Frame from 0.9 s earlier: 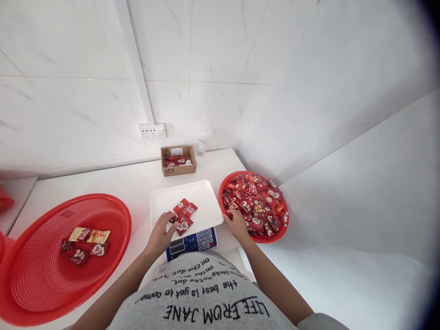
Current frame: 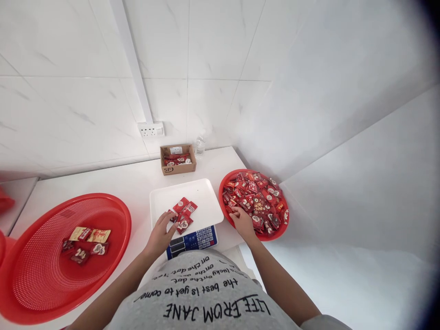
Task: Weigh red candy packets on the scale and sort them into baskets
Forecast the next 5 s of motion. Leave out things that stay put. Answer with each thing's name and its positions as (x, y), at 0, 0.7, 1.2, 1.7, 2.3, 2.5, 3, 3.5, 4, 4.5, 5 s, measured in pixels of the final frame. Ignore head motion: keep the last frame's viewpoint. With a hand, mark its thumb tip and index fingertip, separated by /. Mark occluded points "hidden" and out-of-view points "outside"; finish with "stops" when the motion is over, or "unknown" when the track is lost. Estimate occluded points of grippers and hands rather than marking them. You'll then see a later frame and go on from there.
dark red candy packet: hidden (211, 217) (203, 228) (202, 228) (200, 228) (202, 227) (205, 221) hidden hidden hidden hidden
left hand: (176, 222)/(177, 216) (196, 225)/(197, 219) (201, 233)/(195, 243) (200, 234)/(194, 244) (195, 231)/(192, 239) (189, 229)/(188, 234) (178, 226)/(180, 224) (180, 229)/(180, 218) (185, 229)/(187, 215) (188, 221)/(193, 209) (188, 214)/(184, 200)
right hand: (232, 213)/(231, 208) (217, 210)/(216, 209) (198, 228)/(200, 232) (198, 229)/(199, 234) (197, 225)/(198, 231) (201, 222)/(202, 227) (206, 218)/(205, 222) (238, 208)/(238, 215) (229, 210)/(227, 203) (228, 210)/(226, 208) (228, 210)/(226, 209)

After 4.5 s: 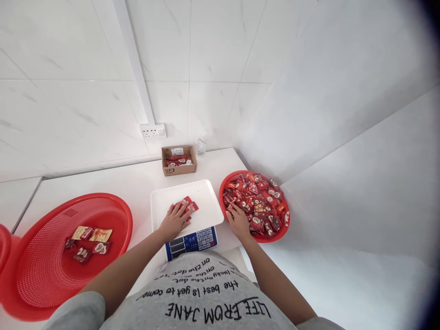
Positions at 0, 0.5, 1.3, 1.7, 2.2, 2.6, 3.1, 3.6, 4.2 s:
red plastic basket: (3, 252) (3, 252) (3, 252) (3, 252) (3, 252) (3, 252) (3, 252) (50, 234) (82, 222)
red candy packet: (186, 201) (188, 202) hidden hidden hidden (187, 220) stops
left hand: (188, 222)/(194, 210) (188, 215)/(184, 201) (198, 215)/(194, 202) (192, 222)/(199, 212) (195, 216)/(195, 205) (174, 208)/(175, 194) (78, 215)/(64, 212) unknown

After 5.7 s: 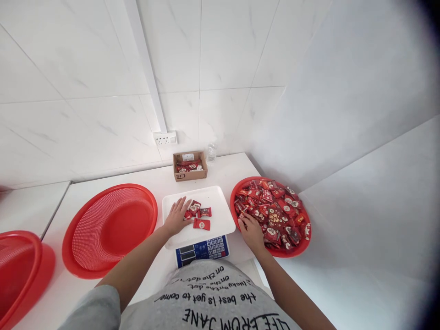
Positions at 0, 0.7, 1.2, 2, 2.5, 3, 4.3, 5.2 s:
red candy packet with white logo: (195, 207) (197, 210) (199, 212) (196, 214) (197, 220) (203, 219) (195, 221) (190, 219)
red candy packet: (201, 224) (206, 224) hidden hidden hidden hidden (194, 208) (194, 208)
red and black candy packet: (204, 212) (206, 212) (208, 222) (212, 209) (202, 213) hidden (203, 215) (203, 215)
small red candy packet: hidden hidden hidden hidden hidden hidden (212, 223) (198, 223)
left hand: (192, 219)/(191, 201) (208, 212)/(201, 200) (195, 223)/(192, 205) (194, 212)/(191, 202) (199, 229)/(199, 214) (201, 228)/(202, 213) (194, 232)/(192, 217) (201, 225)/(195, 205)
right hand: (240, 220)/(238, 218) (240, 220)/(238, 218) (240, 220)/(239, 217) (211, 208)/(209, 204) (205, 220)/(198, 212) (243, 218)/(240, 209) (218, 219)/(215, 219) (238, 217)/(234, 214)

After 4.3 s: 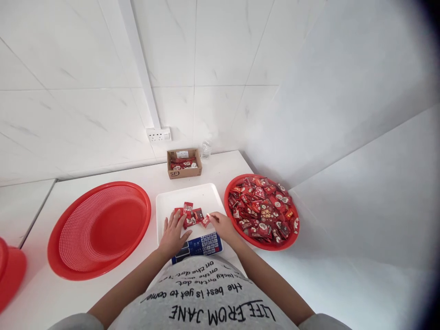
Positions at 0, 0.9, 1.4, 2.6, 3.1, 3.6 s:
red candy packet with white logo: (190, 218) (185, 216) (182, 215) (171, 216) (146, 220) (117, 226)
red candy packet: (178, 213) hidden hidden (174, 212) (147, 224) (112, 239)
small red candy packet: (206, 220) (192, 220) (189, 220) (191, 224) (191, 224) hidden
left hand: (189, 229)/(186, 215) (196, 222)/(190, 203) (185, 221)/(181, 207) (173, 216)/(170, 214) (139, 212)/(123, 202) (201, 221)/(202, 207)
right hand: (212, 216)/(209, 216) (232, 214)/(228, 211) stops

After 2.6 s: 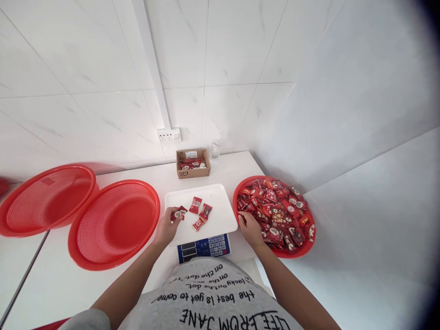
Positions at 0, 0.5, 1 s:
red candy packet with white logo: (179, 214) (155, 218) (128, 222)
red candy packet: (181, 211) (155, 221) (123, 234)
left hand: (181, 215)/(178, 213) (149, 210)/(134, 200) (208, 221)/(210, 207)

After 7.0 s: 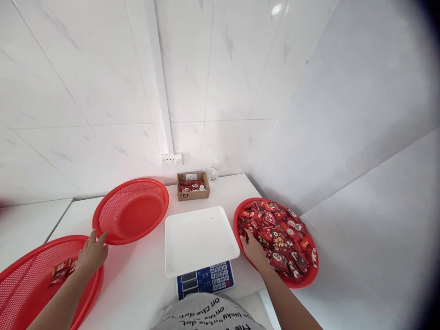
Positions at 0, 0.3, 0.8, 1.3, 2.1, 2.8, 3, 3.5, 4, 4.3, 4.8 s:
red and white candy packet: hidden hidden (248, 227) (202, 241) (195, 240) (194, 237) (189, 237) stops
dark red candy packet: hidden hidden hidden (204, 255) (205, 245) (206, 252) (202, 251) (202, 253) stops
small orange-red candy packet: hidden hidden hidden hidden hidden hidden hidden hidden (236, 233) (204, 238) (204, 238)
left hand: (110, 241)/(110, 231) (152, 236)/(152, 225) (144, 240)/(144, 237) (206, 236)/(209, 238) (197, 260)/(200, 246) (206, 263)/(208, 249) (202, 263)/(204, 248) (200, 265)/(204, 250) (199, 267)/(202, 252) (198, 270)/(199, 249) (205, 267)/(206, 248)
right hand: (243, 236)/(245, 230) (248, 239)/(245, 231) (248, 227)/(247, 222) (202, 244)/(199, 233) (207, 251)/(204, 242) (265, 244)/(263, 236) (263, 243)/(258, 240) (251, 234)/(247, 230) (238, 231)/(233, 229) (244, 228)/(241, 221) (255, 229)/(251, 225)

